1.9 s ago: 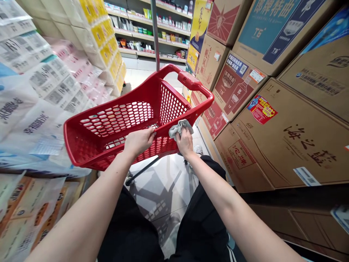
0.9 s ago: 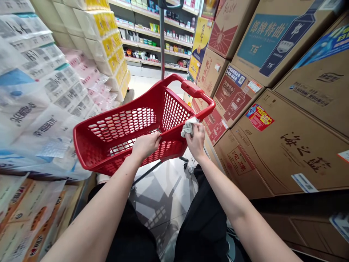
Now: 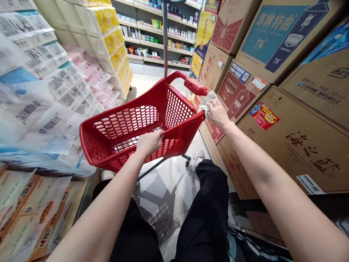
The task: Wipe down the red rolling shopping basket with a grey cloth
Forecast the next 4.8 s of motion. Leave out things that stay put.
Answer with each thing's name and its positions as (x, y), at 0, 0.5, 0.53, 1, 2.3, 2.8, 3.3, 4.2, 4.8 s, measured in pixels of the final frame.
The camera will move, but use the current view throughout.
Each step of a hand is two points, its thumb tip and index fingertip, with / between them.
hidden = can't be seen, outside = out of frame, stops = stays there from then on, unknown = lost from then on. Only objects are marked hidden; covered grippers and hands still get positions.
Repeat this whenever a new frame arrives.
red rolling shopping basket: (149, 125) (150, 128) (150, 128) (156, 127) (159, 126) (159, 127) (159, 127) (159, 126) (160, 121)
grey cloth: (208, 104) (178, 130) (179, 130) (170, 137) (176, 145) (175, 132) (153, 151) (165, 141) (151, 154)
left hand: (163, 136)/(161, 137) (162, 144)/(163, 135) (159, 146)/(160, 139) (155, 156)/(151, 157) (152, 159)/(150, 157) (134, 148)/(142, 151) unknown
right hand: (208, 109)/(206, 104) (181, 129)/(178, 127) (181, 129)/(178, 128) (174, 135)/(172, 135) (175, 147)/(171, 144) (173, 134)/(170, 130) (156, 152)/(150, 149) (168, 150)/(167, 145) (153, 162)/(150, 157)

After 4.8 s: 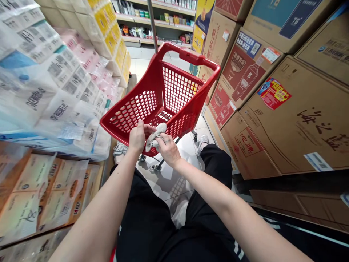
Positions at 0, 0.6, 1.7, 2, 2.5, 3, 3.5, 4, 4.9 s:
grey cloth: (155, 136) (164, 127) (161, 134) (192, 101) (169, 120) (189, 105) (186, 103) (173, 124) (181, 112)
left hand: (141, 121)/(155, 129) (145, 122)/(156, 126) (138, 123)/(141, 122) (139, 123)/(142, 123) (144, 125)/(147, 124) (146, 127)/(153, 135) (153, 128)/(159, 132) (161, 139)/(160, 146) (165, 141)/(161, 149)
right hand: (158, 144)/(155, 139) (167, 133)/(163, 130) (162, 133)/(159, 129) (189, 99)/(190, 98) (167, 119)/(171, 118) (184, 103)/(185, 102) (183, 100)/(185, 102) (172, 122)/(174, 121) (181, 113)/(180, 110)

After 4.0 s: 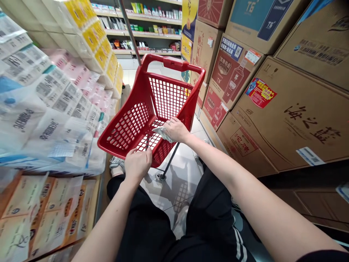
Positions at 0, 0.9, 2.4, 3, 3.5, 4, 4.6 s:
red rolling shopping basket: (153, 114) (153, 111) (153, 110) (147, 106) (143, 106) (140, 107) (137, 110)
grey cloth: (163, 132) (171, 120) (180, 106) (178, 129) (178, 121) (185, 137) (202, 126)
left hand: (151, 149)/(151, 156) (156, 150)/(154, 159) (156, 156)/(149, 157) (166, 149)/(159, 150) (166, 150)/(163, 151) (166, 150)/(163, 150) (153, 155)/(151, 155)
right hand: (162, 130)/(165, 129) (170, 121)/(170, 117) (185, 110)/(184, 108) (181, 133)/(180, 130) (179, 123)/(180, 121) (183, 132)/(184, 134) (202, 127)/(199, 126)

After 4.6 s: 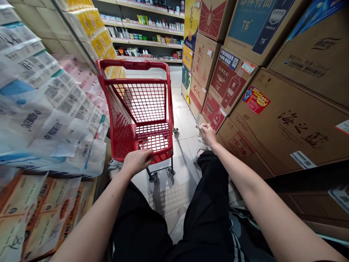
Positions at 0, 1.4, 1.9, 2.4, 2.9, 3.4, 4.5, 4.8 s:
red rolling shopping basket: (140, 114) (142, 112) (140, 113) (136, 112) (135, 116) (144, 111) (146, 109) (145, 108)
grey cloth: (201, 130) (174, 160) (182, 144) (168, 131) (167, 109) (178, 120) (185, 128) (177, 142)
left hand: (153, 157)/(151, 157) (169, 143)/(164, 152) (163, 141)/(165, 147) (153, 148)/(148, 157) (153, 155)/(148, 166) (166, 145)/(165, 152) (154, 144)/(151, 153) (151, 144)/(148, 151)
right hand: (200, 131)/(198, 130) (175, 151)/(175, 153) (185, 136)/(185, 136) (172, 130)/(172, 124) (169, 110)/(170, 108) (182, 123)/(182, 121) (187, 123)/(186, 123) (180, 139)/(180, 138)

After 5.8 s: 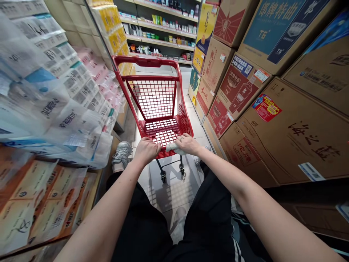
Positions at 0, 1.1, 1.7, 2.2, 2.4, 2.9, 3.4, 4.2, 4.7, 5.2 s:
grey cloth: (174, 148) (186, 143) (178, 145) (179, 148) (178, 146) (181, 145) (180, 139) (181, 145) (184, 144) (184, 149)
left hand: (159, 144)/(155, 152) (159, 143)/(155, 152) (159, 142)/(155, 151) (160, 144)/(156, 153) (161, 144)/(156, 152) (163, 145)/(158, 154) (164, 144)/(159, 151) stops
right hand: (177, 145)/(178, 144) (188, 140)/(187, 140) (180, 143)/(181, 141) (175, 149)/(180, 143) (174, 142)/(179, 142) (178, 136)/(180, 138) (181, 134)/(182, 135) (182, 144)/(180, 139) (187, 141)/(182, 138) (188, 145)/(190, 144)

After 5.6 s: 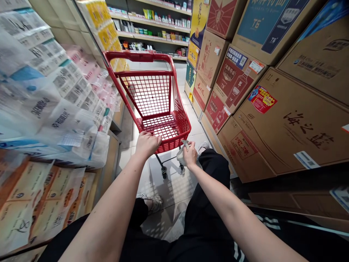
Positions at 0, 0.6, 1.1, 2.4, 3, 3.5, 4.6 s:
grey cloth: (183, 154) (180, 148) (185, 154) (177, 153) (175, 156) (174, 155) (181, 138)
right hand: (187, 147)/(188, 144) (181, 143)/(180, 140) (187, 147)/(185, 144) (179, 147)/(177, 145) (173, 153)/(171, 150) (173, 154)/(170, 150) (181, 139)/(176, 134)

